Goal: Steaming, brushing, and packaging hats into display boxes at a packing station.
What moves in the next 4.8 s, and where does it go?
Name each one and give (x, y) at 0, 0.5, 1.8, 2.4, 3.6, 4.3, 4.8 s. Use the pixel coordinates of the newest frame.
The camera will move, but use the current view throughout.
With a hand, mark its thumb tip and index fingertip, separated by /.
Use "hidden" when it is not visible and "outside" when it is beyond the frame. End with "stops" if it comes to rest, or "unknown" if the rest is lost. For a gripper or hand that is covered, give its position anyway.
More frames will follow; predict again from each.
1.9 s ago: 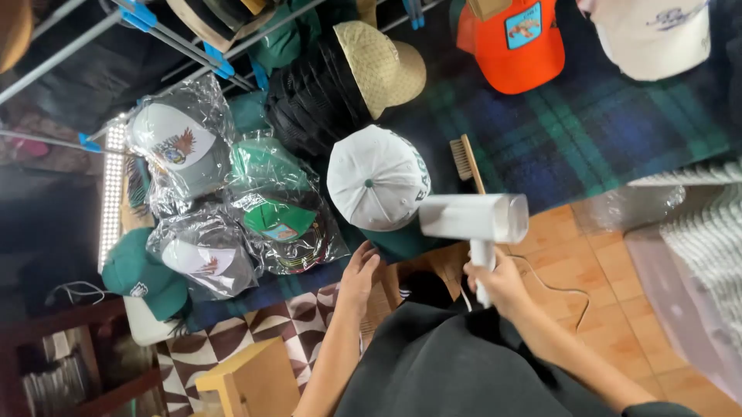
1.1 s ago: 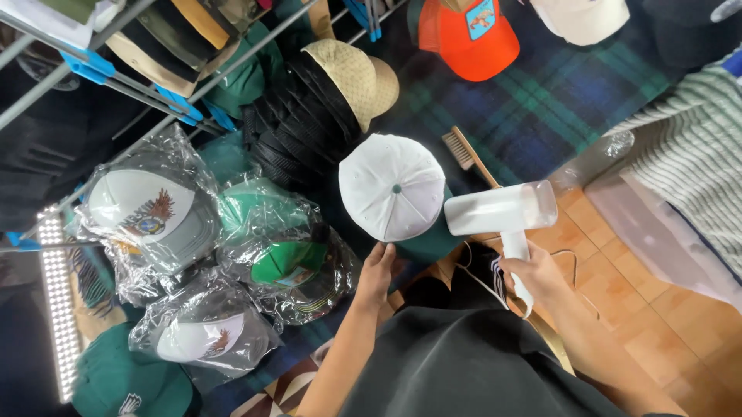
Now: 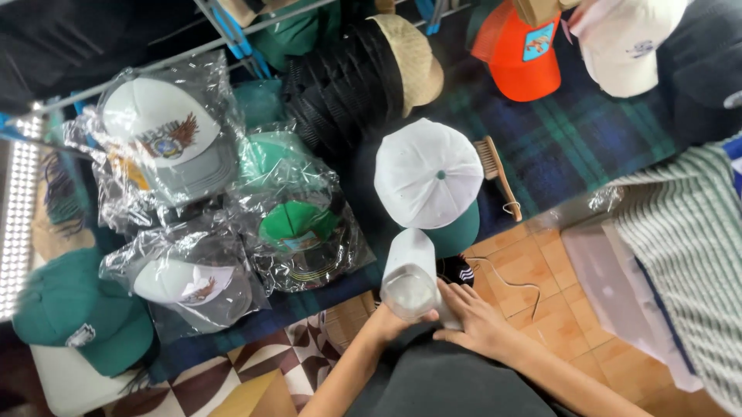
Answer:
white handheld garment steamer: (412, 276) (361, 255) (365, 114) (430, 68) (392, 89) (480, 91) (422, 121)
left hand: (401, 277)/(396, 268) (381, 271)/(389, 272) (382, 136)/(363, 147) (429, 91)/(405, 91) (405, 128)/(387, 142) (471, 137)/(446, 138) (438, 165)/(408, 165)
right hand: (434, 335)/(438, 280) (434, 170)/(423, 137) (425, 177)/(427, 126) (449, 199)/(466, 145) (456, 191)/(467, 147) (449, 187)/(468, 142) (453, 185)/(466, 130)

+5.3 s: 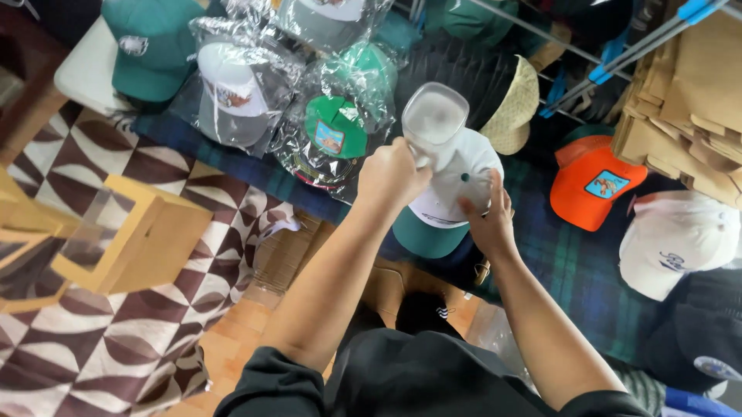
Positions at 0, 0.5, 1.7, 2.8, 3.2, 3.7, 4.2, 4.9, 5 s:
white handheld garment steamer: (434, 125) (375, 171) (439, 182) (425, 276) (466, 278) (457, 258) (534, 260) (555, 245) (552, 241)
wooden hat brush: (483, 270) (483, 270) (483, 270) (483, 270) (483, 270) (483, 270) (496, 250) (509, 231) (497, 234)
left hand: (421, 166)/(400, 156) (397, 203)/(377, 201) (462, 212)/(431, 214) (444, 287)/(431, 294) (475, 286)/(460, 293) (490, 276)/(462, 265) (531, 283)/(509, 249) (501, 269)/(501, 237) (483, 275)/(470, 246)
right hand: (457, 200)/(497, 171) (474, 154)/(462, 138) (439, 141)/(428, 134) (442, 142)/(431, 135) (443, 142)/(432, 135) (439, 143)/(430, 132) (544, 226)/(533, 226) (559, 249)/(548, 218) (554, 245)/(543, 216)

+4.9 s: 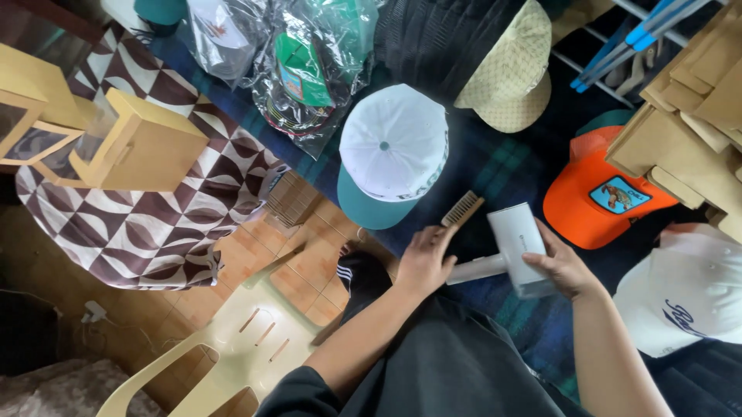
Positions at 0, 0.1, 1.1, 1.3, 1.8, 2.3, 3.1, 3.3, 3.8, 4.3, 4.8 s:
wooden hat brush: (457, 220) (455, 220) (460, 200) (435, 177) (467, 140) (413, 153) (453, 197) (459, 132) (461, 143) (452, 162) (384, 226)
left hand: (452, 259)/(456, 225) (437, 260)/(430, 226) (360, 234)/(383, 218) (334, 185)/(344, 178) (346, 190)/(354, 177) (327, 151)/(334, 132) (395, 151)/(407, 127) (395, 153)/(408, 130) (394, 156)/(407, 131) (388, 126)/(403, 118) (386, 120)/(408, 111)
right hand: (516, 256)/(528, 217) (517, 249)/(528, 214) (419, 203)/(423, 190) (422, 200)/(446, 167) (461, 173)/(462, 171) (420, 184)/(411, 173) (450, 225)/(461, 206) (462, 172)/(475, 146) (455, 182)/(470, 160) (425, 197)/(443, 176) (351, 241)/(370, 234)

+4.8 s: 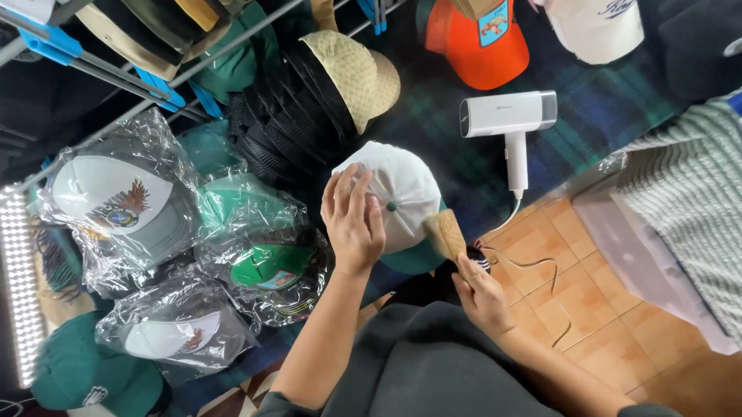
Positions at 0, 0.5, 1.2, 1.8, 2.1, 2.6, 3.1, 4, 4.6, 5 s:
wooden hat brush: (450, 240) (444, 265) (505, 263) (365, 212) (325, 184) (317, 180) (383, 202) (365, 267) (342, 273) (319, 193)
left hand: (370, 198)/(371, 173) (374, 196)/(371, 174) (368, 224)/(367, 206) (376, 253)/(354, 220) (334, 218)/(321, 191) (321, 206)/(310, 188) (402, 242)/(389, 218) (391, 293)/(366, 274) (369, 290)/(344, 282) (321, 213)/(309, 203)
right hand: (457, 277)/(459, 254) (453, 305)/(456, 274) (511, 302)/(517, 272) (420, 247)/(415, 229) (387, 226)/(381, 177) (403, 216)/(383, 175) (424, 203)/(402, 164) (445, 199)/(428, 189) (362, 190)/(333, 181) (361, 186)/(326, 154)

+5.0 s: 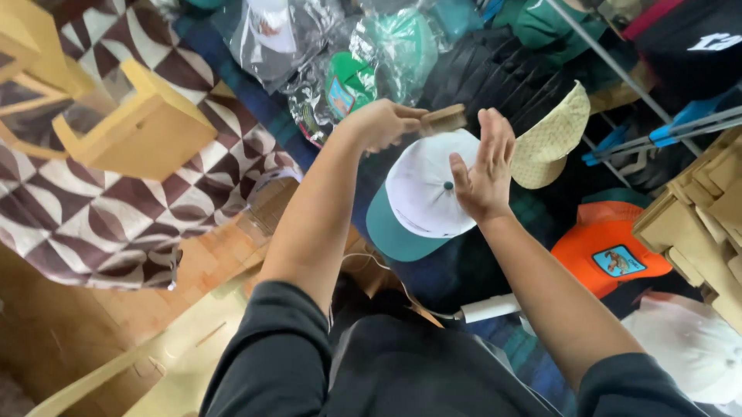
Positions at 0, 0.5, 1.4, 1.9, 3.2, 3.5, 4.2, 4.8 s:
wooden hat brush: (435, 120) (379, 219) (366, 169) (357, 214) (411, 156) (465, 221) (451, 251) (465, 257)
left hand: (417, 125)/(422, 115) (383, 253)/(369, 230) (361, 201)/(356, 183) (362, 241)/(350, 219) (403, 202)/(409, 171) (433, 250)/(465, 237) (446, 276)/(436, 267) (443, 292)/(440, 287)
right hand: (456, 154)/(483, 115) (459, 155)/(476, 120) (452, 157)/(467, 123) (455, 155)/(467, 124) (497, 144)/(490, 119) (536, 183)/(504, 167) (541, 290)/(524, 275) (507, 266)/(495, 256)

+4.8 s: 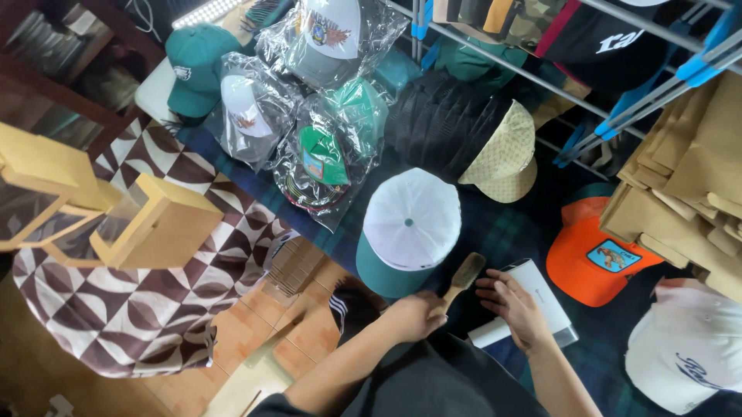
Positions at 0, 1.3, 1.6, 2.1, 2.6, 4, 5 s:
left hand: (444, 318)/(441, 314) (365, 230)/(370, 236) (360, 230)/(368, 235) (359, 245)/(364, 244) (375, 254)/(363, 236) (399, 173)/(417, 171) (372, 183)/(389, 183)
right hand: (498, 281)/(487, 272) (425, 277)/(432, 272) (417, 273)/(418, 271) (415, 274)/(415, 276) (401, 271)/(422, 276) (444, 216)/(456, 200) (457, 254)/(454, 240)

